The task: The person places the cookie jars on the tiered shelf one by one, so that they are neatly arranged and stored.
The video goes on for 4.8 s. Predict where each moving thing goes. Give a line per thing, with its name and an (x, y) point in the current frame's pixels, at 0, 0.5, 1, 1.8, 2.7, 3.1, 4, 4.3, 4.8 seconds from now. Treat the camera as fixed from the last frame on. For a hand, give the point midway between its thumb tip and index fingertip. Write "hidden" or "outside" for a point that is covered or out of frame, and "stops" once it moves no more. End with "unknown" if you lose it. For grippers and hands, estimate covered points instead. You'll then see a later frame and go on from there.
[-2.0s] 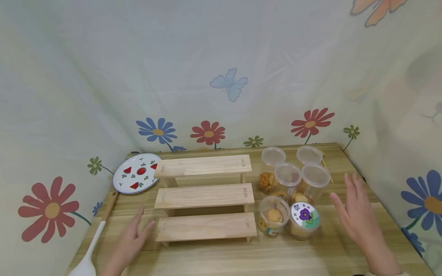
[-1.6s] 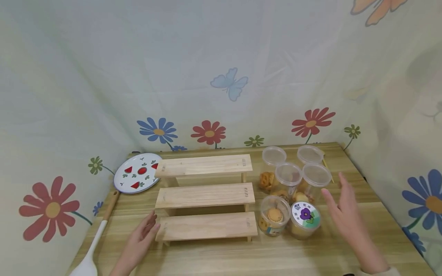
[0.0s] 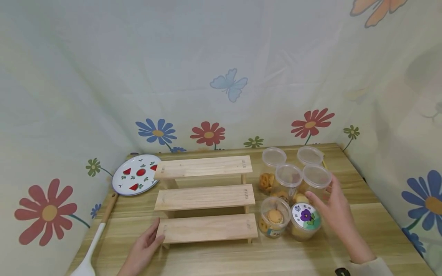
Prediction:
tall clear jar of round pale cookies: (311, 189) (311, 189) (316, 185) (326, 182) (330, 182) (327, 189) (286, 202) (271, 199) (258, 184)
right hand: (310, 180) (310, 181) (316, 179) (327, 176) (332, 178) (329, 185) (289, 197) (273, 195) (260, 181)

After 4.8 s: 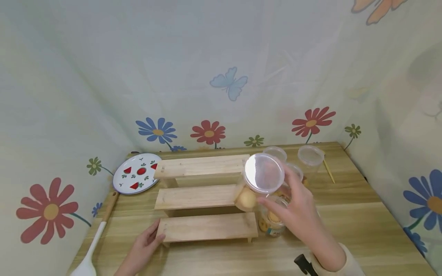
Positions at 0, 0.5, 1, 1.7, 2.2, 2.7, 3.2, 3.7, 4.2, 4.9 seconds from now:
tall clear jar of round pale cookies: (258, 184) (234, 171) (218, 161) (191, 142) (183, 139) (178, 144) stops
right hand: (260, 181) (237, 166) (218, 156) (192, 134) (183, 127) (176, 131) (173, 130) (174, 128) (175, 129) (186, 139)

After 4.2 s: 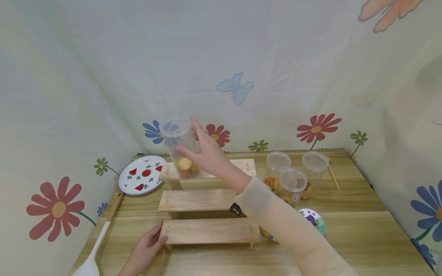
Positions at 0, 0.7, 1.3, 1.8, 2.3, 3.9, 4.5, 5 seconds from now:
right hand: (181, 131) (192, 142) (214, 148) (237, 153) (275, 156) (286, 179) (286, 179) (290, 174)

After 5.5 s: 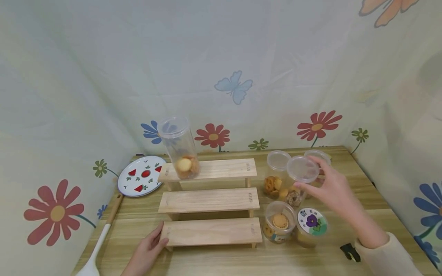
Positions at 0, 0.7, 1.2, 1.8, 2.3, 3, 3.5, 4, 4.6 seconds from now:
tall clear jar with a chocolate ring cookie: (298, 181) (303, 177) (303, 176) (295, 170) (283, 164) (256, 149) (242, 145) (230, 145) (226, 145)
right hand: (295, 170) (301, 164) (302, 163) (295, 159) (283, 155) (257, 139) (241, 132) (226, 130) (221, 124)

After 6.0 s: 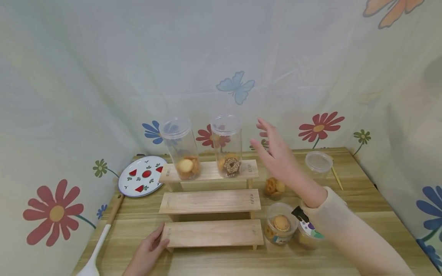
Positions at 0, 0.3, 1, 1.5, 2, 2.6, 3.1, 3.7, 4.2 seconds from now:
tall clear jar of golden pretzel cookies: (276, 184) (276, 184) (276, 184) (276, 184) (276, 176) (275, 175) (275, 175) (278, 172) (284, 170)
right hand: (249, 129) (254, 138) (270, 154) (275, 160) (274, 161) (276, 162) (276, 162) (278, 160) (284, 160)

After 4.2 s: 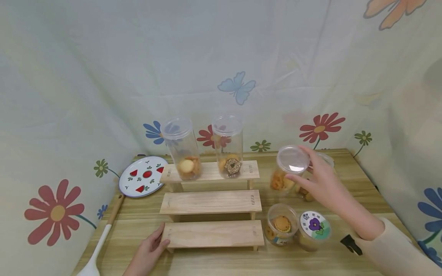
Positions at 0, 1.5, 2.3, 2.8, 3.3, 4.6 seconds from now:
tall clear jar of golden pretzel cookies: (288, 169) (286, 177) (266, 179) (250, 183) (228, 191) (192, 182)
right hand: (285, 160) (287, 167) (268, 170) (251, 172) (226, 177) (187, 168)

